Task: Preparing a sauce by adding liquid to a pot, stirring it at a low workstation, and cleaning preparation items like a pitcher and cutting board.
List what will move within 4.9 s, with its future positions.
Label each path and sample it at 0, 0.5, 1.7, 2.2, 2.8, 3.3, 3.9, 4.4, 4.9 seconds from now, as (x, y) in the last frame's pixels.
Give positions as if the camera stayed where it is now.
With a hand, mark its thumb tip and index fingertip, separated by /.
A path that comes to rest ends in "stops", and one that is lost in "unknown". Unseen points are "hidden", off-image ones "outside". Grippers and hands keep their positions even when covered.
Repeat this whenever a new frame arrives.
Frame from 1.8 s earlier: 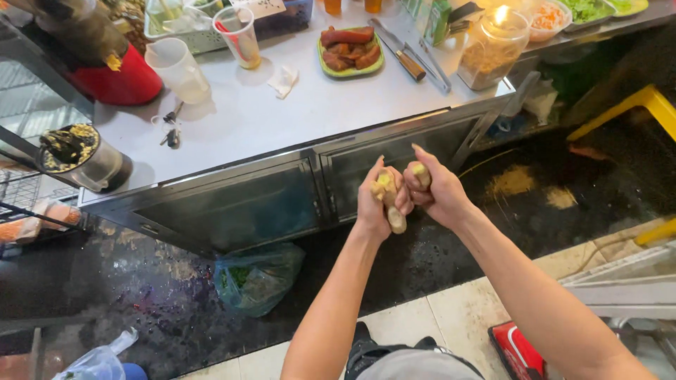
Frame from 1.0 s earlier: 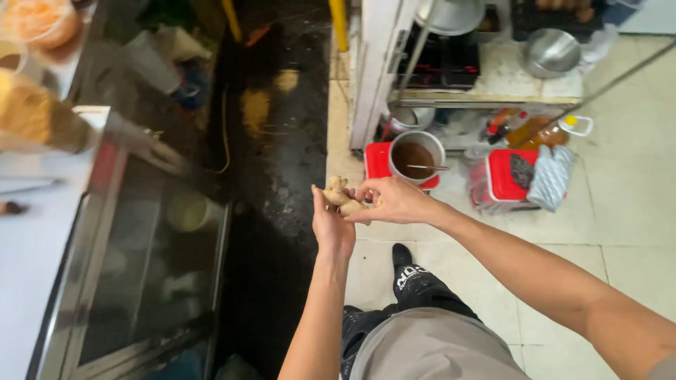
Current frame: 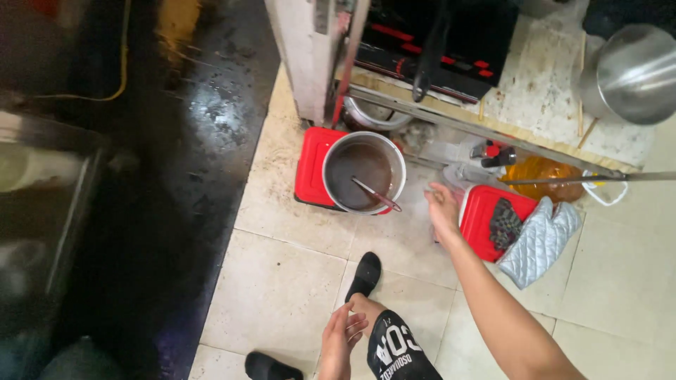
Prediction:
left hand: (341, 309)/(351, 304) outside unknown
right hand: (424, 192)/(427, 185) outside unknown

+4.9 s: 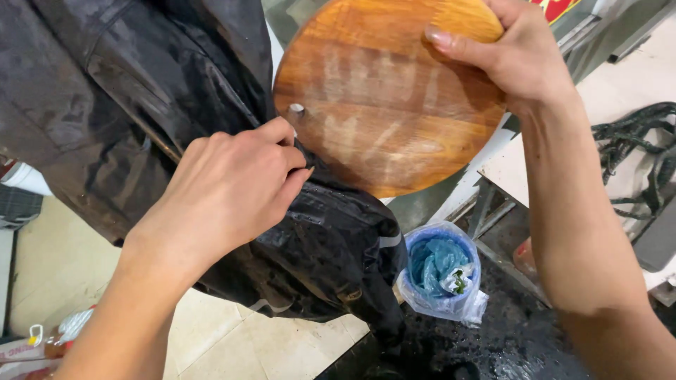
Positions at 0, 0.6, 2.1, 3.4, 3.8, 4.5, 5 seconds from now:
round wooden cutting board: (389, 90) outside outside outside outside hidden hidden
black raincoat: (180, 127) (353, 185) stops
left hand: (299, 176)/(294, 170) (575, 197)/(549, 231) outside outside outside outside outside
right hand: (435, 48)/(438, 24) outside outside outside outside outside outside

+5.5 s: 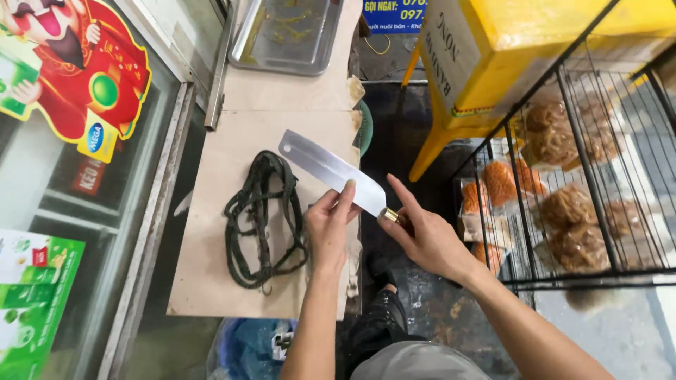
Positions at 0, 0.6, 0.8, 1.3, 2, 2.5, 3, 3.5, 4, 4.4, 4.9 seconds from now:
small ginger piece: hidden hidden hidden hidden outside (273, 82) outside outside hidden hidden hidden
wooden-handled kitchen knife: (346, 182) (325, 56) (328, 23) outside (299, 1) (259, 126) (263, 114) stops
left hand: (350, 187)/(358, 183) (299, 57)/(294, 49) (301, 20)/(294, 13) outside outside (261, 77)/(266, 78) outside outside (301, 1)/outside (294, 14)/(292, 13) (301, 4)/outside
right hand: (386, 222)/(397, 173) (371, 55)/(354, 37) (376, 11)/outside outside outside (295, 109)/(274, 100) outside outside outside (302, 11)/(294, 15) outside

